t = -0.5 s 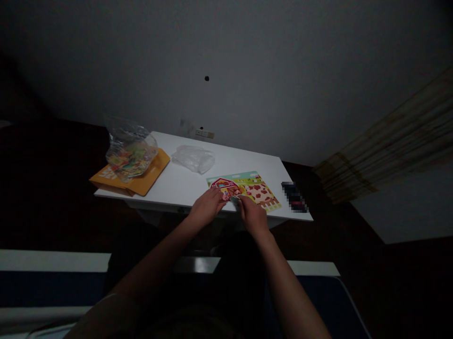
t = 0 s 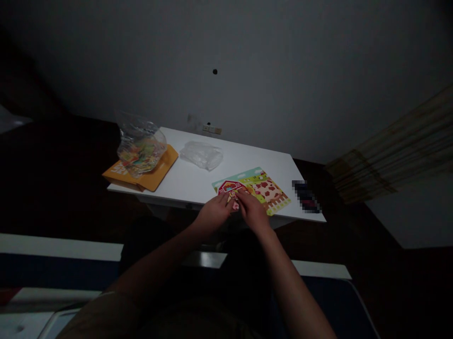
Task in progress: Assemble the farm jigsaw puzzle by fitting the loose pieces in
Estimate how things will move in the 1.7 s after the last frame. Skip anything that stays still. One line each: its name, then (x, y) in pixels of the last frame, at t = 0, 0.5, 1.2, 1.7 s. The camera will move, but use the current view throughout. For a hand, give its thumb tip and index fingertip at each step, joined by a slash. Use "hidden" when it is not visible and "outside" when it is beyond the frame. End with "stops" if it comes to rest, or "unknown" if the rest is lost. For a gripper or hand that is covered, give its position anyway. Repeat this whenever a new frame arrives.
left hand: (231, 210)/(235, 200) (220, 202)/(228, 195) (225, 208)/(233, 196) (224, 192)/(227, 184)
right hand: (240, 202)/(234, 194) (240, 209)/(235, 200) (254, 196)/(252, 192) (255, 196)/(253, 192)

